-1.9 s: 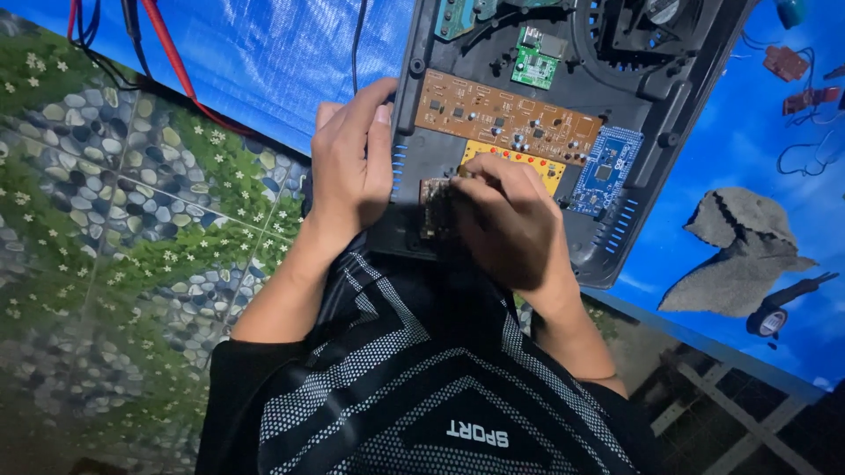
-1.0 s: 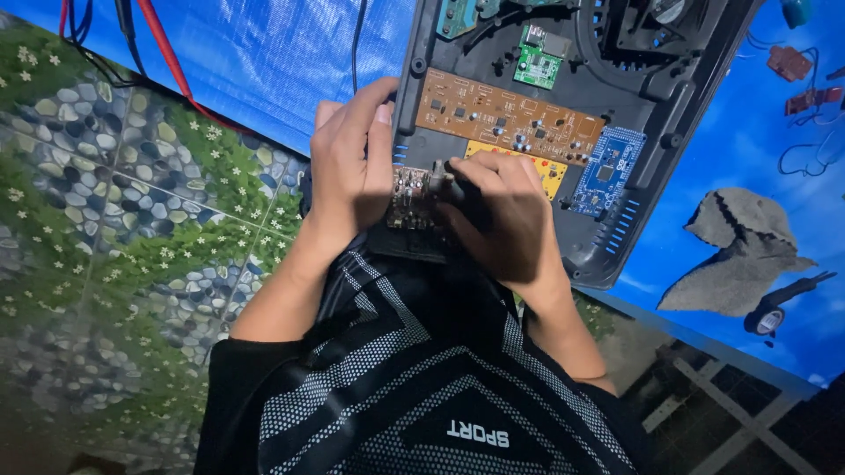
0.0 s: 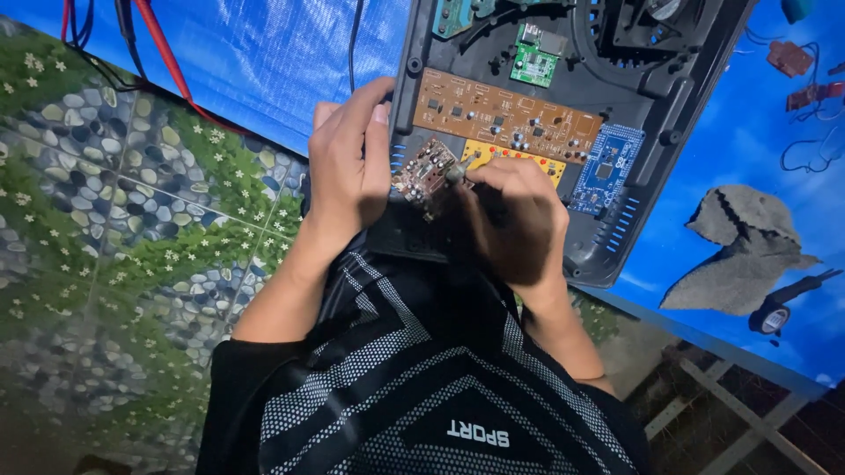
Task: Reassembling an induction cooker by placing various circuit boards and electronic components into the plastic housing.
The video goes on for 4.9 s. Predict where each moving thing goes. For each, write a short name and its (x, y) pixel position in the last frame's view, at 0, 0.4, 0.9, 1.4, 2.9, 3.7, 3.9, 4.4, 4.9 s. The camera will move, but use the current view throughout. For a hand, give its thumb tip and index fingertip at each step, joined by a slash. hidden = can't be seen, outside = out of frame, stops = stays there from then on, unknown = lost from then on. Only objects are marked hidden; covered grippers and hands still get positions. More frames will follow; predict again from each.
square brown circuit board with knob: (429, 178) (434, 190) (461, 212) (499, 225) (537, 195) (592, 248) (594, 256) (551, 231) (552, 232)
left hand: (380, 113)/(393, 82) (381, 113)/(394, 82) (382, 113)/(396, 80) (380, 104)/(403, 76) (445, 148)/(455, 93) (400, 124)/(393, 62) (411, 133)/(425, 99) (413, 149)/(436, 108) (411, 154)/(433, 127)
right hand: (463, 189)/(474, 174) (471, 190)/(479, 170) (488, 198)/(492, 178) (527, 200)/(526, 192) (575, 183)/(583, 171) (623, 240)/(634, 214) (626, 247)/(631, 224) (577, 230)/(575, 198) (585, 214)/(563, 193)

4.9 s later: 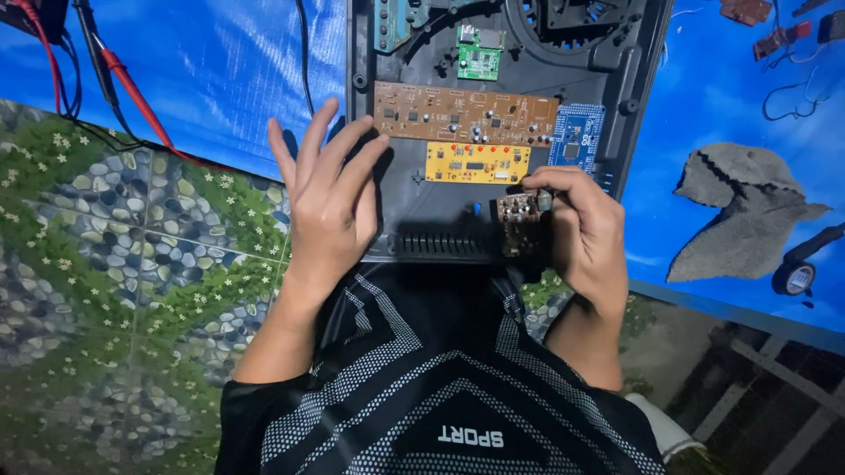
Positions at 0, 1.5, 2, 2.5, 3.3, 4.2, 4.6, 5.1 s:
square brown circuit board with knob: (524, 224) (626, 234) hidden hidden hidden (705, 195) (634, 211) (499, 191)
yellow circuit board with green back: (477, 164) (477, 164) (475, 165) (469, 166) (463, 169) (719, 124) (688, 133) (688, 133)
left hand: (374, 170)/(387, 142) (348, 152)/(347, 115) (342, 147)/(347, 110) (338, 148)/(346, 112) (341, 149)/(351, 113) (344, 155)/(346, 118) (344, 155)/(346, 115) (338, 146)/(346, 110)
right hand: (553, 202)/(530, 184) (664, 205)/(644, 200) (486, 201)/(488, 162) (472, 187)/(485, 170) (486, 183)/(490, 178) (747, 147)/(759, 143) (666, 157)/(682, 156) (495, 173)/(521, 159)

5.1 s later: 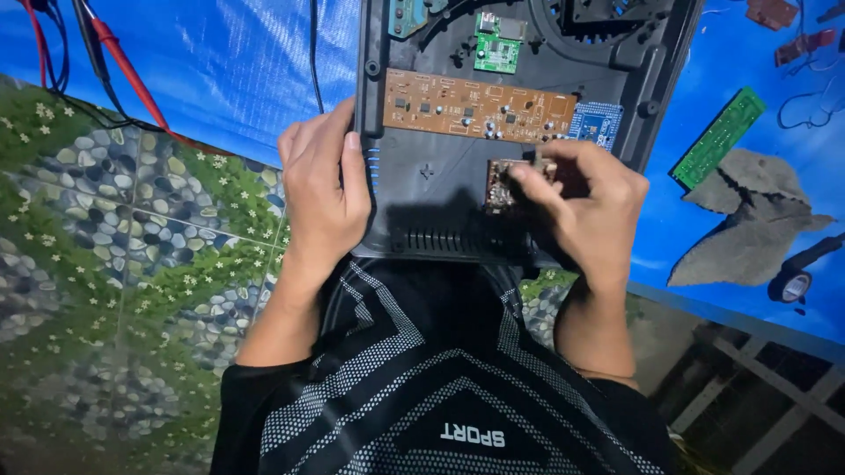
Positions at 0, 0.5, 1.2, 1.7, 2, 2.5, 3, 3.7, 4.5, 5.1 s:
square brown circuit board with knob: (515, 187) (512, 188) (506, 175) (525, 205) (521, 216) (536, 169) (516, 171) (505, 173) stops
right hand: (512, 168)/(540, 155) (508, 216)/(531, 150) (494, 198)/(529, 140) (504, 207)/(536, 175) (526, 247)/(520, 190) (554, 177)/(572, 159) (540, 175)/(554, 196) (518, 203)/(520, 177) (521, 204)/(523, 172) (521, 204)/(532, 169)

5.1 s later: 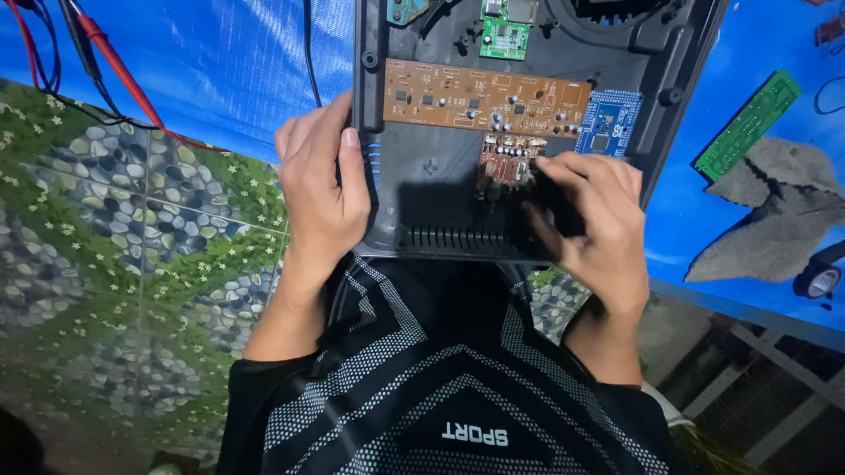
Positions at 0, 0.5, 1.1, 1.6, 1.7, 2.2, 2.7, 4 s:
left hand: (348, 128)/(360, 91) (349, 127)/(361, 87) (352, 125)/(359, 87) (358, 115)/(370, 76) (361, 116)/(368, 83) (364, 120)/(370, 84) (357, 117)/(355, 73) (360, 122)/(360, 78)
right hand: (528, 198)/(539, 161) (551, 189)/(571, 163) (565, 186)/(587, 155) (520, 185)/(531, 145) (522, 181)/(535, 150) (537, 186)/(560, 143) outside outside

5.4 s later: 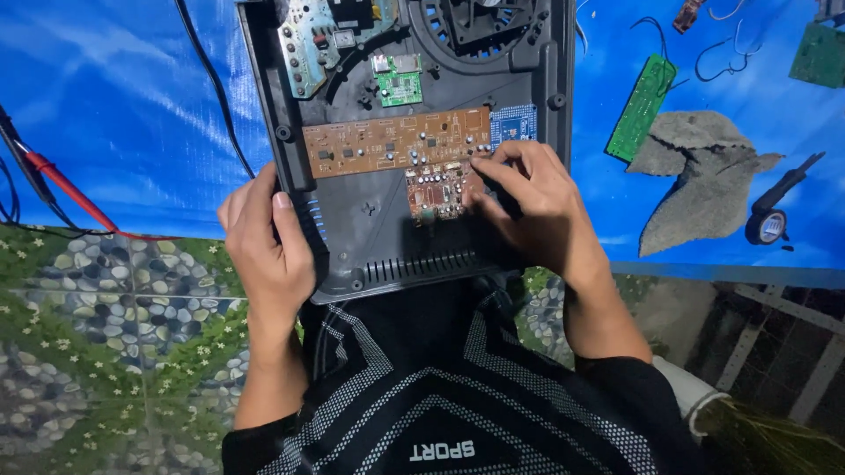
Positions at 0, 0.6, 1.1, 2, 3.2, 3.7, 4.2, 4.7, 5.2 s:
small flat orange-brown circuit board: (473, 182) (472, 189) (469, 181) (474, 184) (477, 205) (639, 111) (605, 87) stops
narrow circuit board with red capacitor: (688, 13) (688, 13) (688, 13) (688, 13) (688, 13) (688, 13) (688, 13) (673, 21) (670, 54)
left hand: (274, 195)/(282, 162) (276, 194)/(283, 161) (277, 194)/(284, 161) (280, 193)/(286, 161) (283, 198)/(288, 165) (284, 192)/(289, 159) (289, 195)/(281, 161) stops
right hand: (472, 184)/(473, 159) (473, 181)/(471, 170) (469, 180)/(470, 174) (487, 211)/(485, 180) (488, 232)/(482, 204) (632, 140)/(655, 109) (659, 68)/(678, 36) (665, 32)/outside (661, 73)/(707, 23)

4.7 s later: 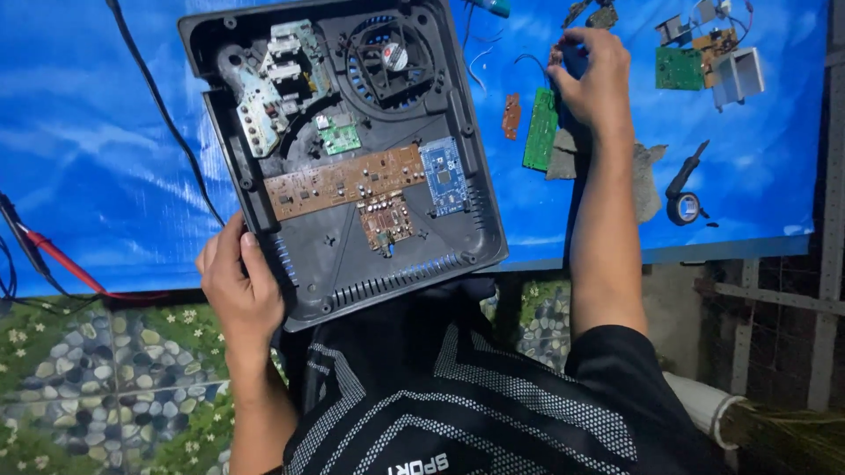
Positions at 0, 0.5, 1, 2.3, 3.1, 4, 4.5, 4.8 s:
narrow circuit board with red capacitor: (554, 61) (542, 84) (416, 212) stops
right hand: (553, 69)/(568, 32) (543, 99)/(560, 58) (422, 220)/(412, 190) (426, 223)/(416, 194) (432, 220)/(425, 183) (485, 163)/(483, 146) (599, 39)/(601, 23) (604, 40)/(612, 14)

